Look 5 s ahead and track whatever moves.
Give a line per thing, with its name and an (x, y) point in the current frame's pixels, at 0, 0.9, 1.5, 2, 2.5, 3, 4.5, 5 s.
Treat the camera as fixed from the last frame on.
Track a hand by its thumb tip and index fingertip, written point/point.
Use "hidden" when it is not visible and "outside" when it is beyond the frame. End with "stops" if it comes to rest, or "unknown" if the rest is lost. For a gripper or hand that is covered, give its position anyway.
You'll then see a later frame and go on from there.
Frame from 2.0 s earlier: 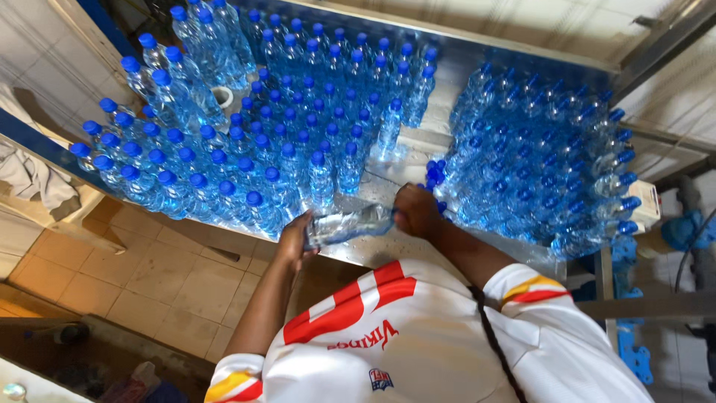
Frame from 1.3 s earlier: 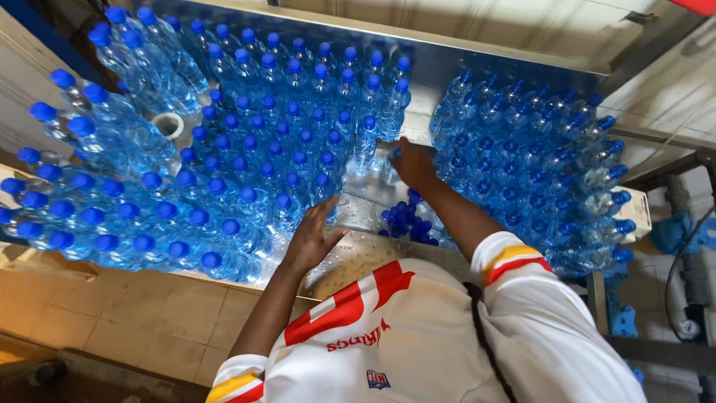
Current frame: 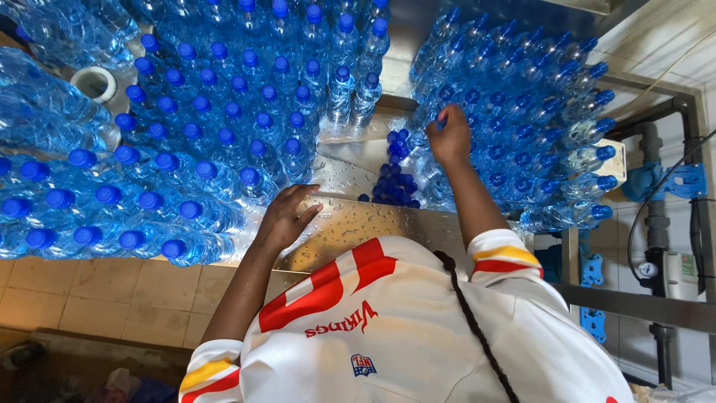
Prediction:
clear water bottle with blue cap: (431, 146) (349, 171) (346, 174) (343, 184) (338, 144) (331, 123) stops
left hand: (321, 211)/(323, 190) (290, 164)/(316, 165) (301, 177)/(306, 186) (319, 185)/(310, 176) (336, 203)/(322, 169) (328, 210)/(321, 179) (292, 163)/(309, 158) (301, 172)/(303, 178)
right hand: (429, 123)/(438, 119) (406, 145)/(400, 138) (393, 152)/(381, 145) (382, 161)/(377, 172) (336, 128)/(346, 115) (340, 184)/(355, 163) (400, 142)/(384, 147) (380, 180)/(391, 159)

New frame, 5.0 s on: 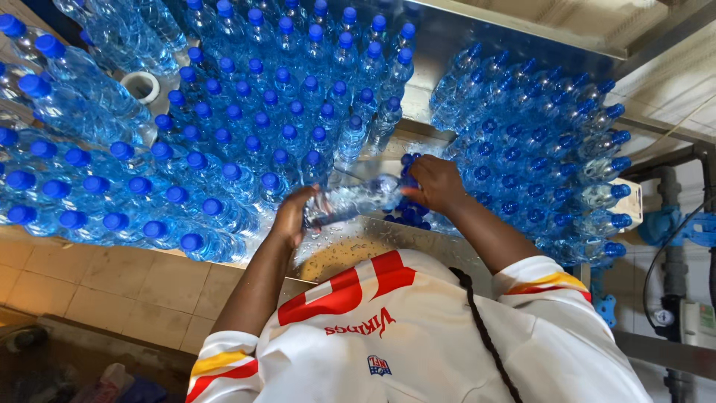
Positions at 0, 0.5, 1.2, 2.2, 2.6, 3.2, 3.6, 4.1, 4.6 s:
clear water bottle with blue cap: (356, 199) (359, 202) (375, 157) (378, 143) stops
clear water bottle with blue cap: hidden hidden hidden hidden (479, 210) (462, 203) (443, 215) (362, 221) (384, 208)
left hand: (319, 183)/(321, 189) (328, 190)/(332, 195) (369, 207)/(370, 175) (389, 219)/(398, 201) (375, 216)/(382, 196) (346, 225)/(348, 204) (335, 229)/(335, 218) (316, 221)/(319, 212) (338, 198)/(342, 208)
right hand: (394, 196)/(407, 178) (406, 197)/(407, 183) (372, 141)/(384, 129) (420, 196)/(423, 188) (484, 197)/(494, 198) (459, 200)/(469, 195) (460, 204)/(463, 200) (416, 198)/(400, 188) (433, 213)/(428, 192)

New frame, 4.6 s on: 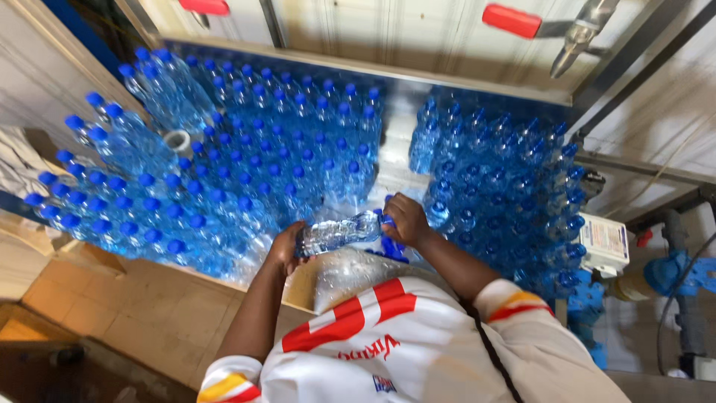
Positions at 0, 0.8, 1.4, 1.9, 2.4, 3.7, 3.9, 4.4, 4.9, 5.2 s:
clear water bottle with blue cap: (342, 232) (330, 210) (322, 189) stops
clear water bottle with blue cap: hidden hidden hidden hidden (434, 217) (351, 224) (344, 206) (341, 218) (352, 226) (336, 205)
left hand: (307, 223)/(313, 234) (329, 245)/(330, 232) (331, 234)/(334, 218) (352, 234)/(355, 220) (353, 240)/(354, 224) (324, 211)/(322, 215) (307, 196)/(306, 201) (310, 206)/(309, 209) (335, 236)/(330, 219) (317, 241)/(306, 215)
right hand: (375, 232)/(379, 217) (332, 197)/(341, 194) (351, 224)/(366, 232) (381, 249)/(388, 241) (428, 203)/(433, 204) (398, 197)/(383, 200) (391, 205)/(389, 186) (375, 193)/(375, 204) (370, 213)/(378, 228) (349, 187)/(355, 185)

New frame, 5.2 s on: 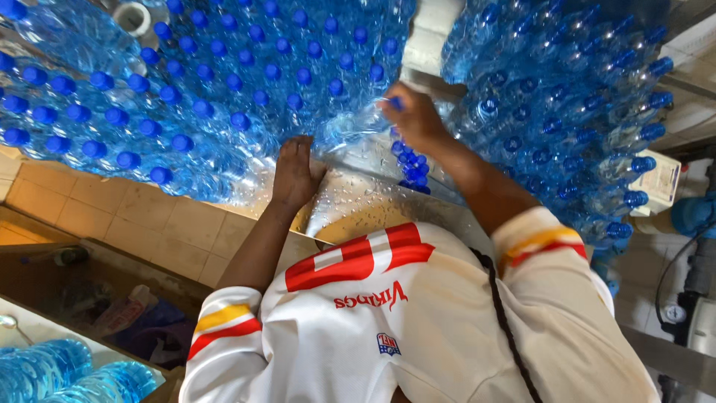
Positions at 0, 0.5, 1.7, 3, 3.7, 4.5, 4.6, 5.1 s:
clear water bottle with blue cap: (352, 125) (315, 128) (323, 125) stops
clear water bottle with blue cap: hidden hidden (488, 170) (370, 155) (378, 138) (360, 115) stops
left hand: (330, 169)/(316, 137) (347, 176)/(348, 139) (372, 180)/(372, 152) (340, 141)/(338, 145) (358, 174)/(349, 141) (354, 149)/(346, 112) (359, 143)/(355, 111) (372, 156)/(374, 132)
right hand: (373, 105)/(380, 102) (314, 119)/(318, 100) (488, 165)/(500, 158) (424, 131)/(409, 148) (422, 99)/(424, 117) (385, 165)/(378, 145) (395, 167)/(380, 153) (470, 89)/(491, 83)

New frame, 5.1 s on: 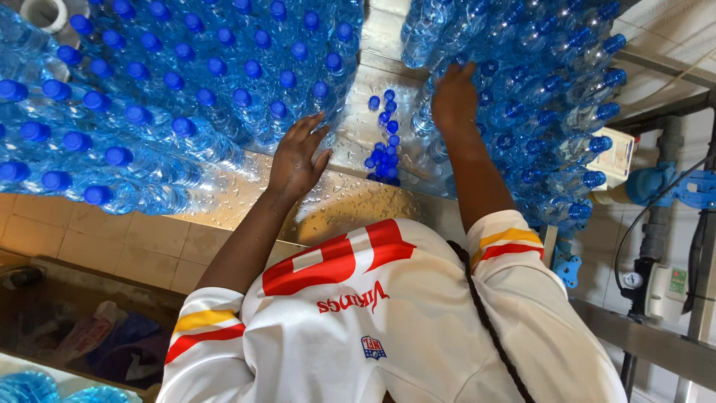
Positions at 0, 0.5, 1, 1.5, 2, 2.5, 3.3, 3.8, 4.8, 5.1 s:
clear water bottle with blue cap: (434, 101) (415, 126) (338, 158) (338, 161) (333, 155) (340, 132) (311, 133) stops
clear water bottle with blue cap: hidden hidden hidden hidden hidden hidden hidden hidden (436, 156) (369, 141)
left hand: (338, 152)/(338, 126) (323, 154)/(319, 132) (306, 151)/(309, 121) (297, 144)/(304, 151) (285, 139)/(293, 147) (320, 173)/(314, 140) (323, 137)/(318, 106) (321, 130)/(316, 105) (342, 145)/(340, 129) (312, 119)/(328, 120)
right hand: (434, 73)/(455, 67) (416, 108)/(419, 103) (378, 119)/(370, 125) (381, 131)/(391, 131) (394, 130)/(394, 146) (359, 114)/(368, 111) (334, 134)/(327, 122) (403, 136)/(401, 134) (457, 142)/(464, 136) (439, 124)/(421, 121)

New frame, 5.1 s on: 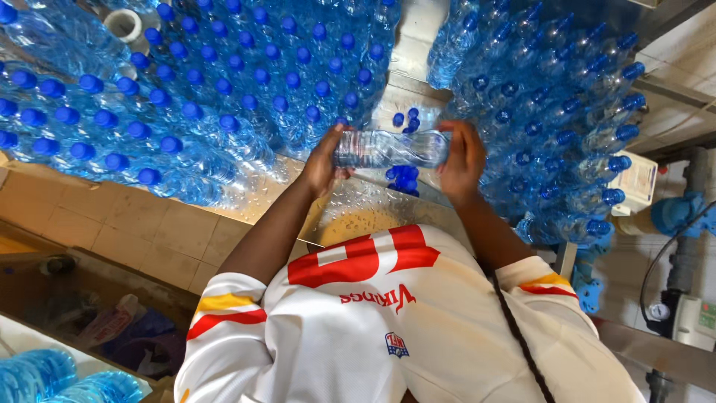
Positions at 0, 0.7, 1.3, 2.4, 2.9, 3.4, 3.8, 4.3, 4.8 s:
clear water bottle with blue cap: (392, 149) (365, 166) (332, 168) (342, 140) stops
clear water bottle with blue cap: hidden hidden hidden hidden hidden (493, 190) (376, 152) (335, 174) (329, 174)
left hand: (340, 126)/(355, 130) (328, 165)/(330, 157) (320, 198)/(307, 159) (256, 165)/(208, 175) (241, 166)/(201, 178) (294, 158)/(270, 146) (319, 141)/(337, 146) (301, 189)/(309, 189) (287, 170)/(290, 175)
right hand: (457, 136)/(441, 133) (416, 166)/(412, 154) (364, 141)/(377, 164) (402, 143)/(399, 128) (490, 149)/(497, 139) (491, 182)/(503, 183) (419, 146)/(417, 144) (372, 136)/(370, 141) (367, 150)/(374, 176)

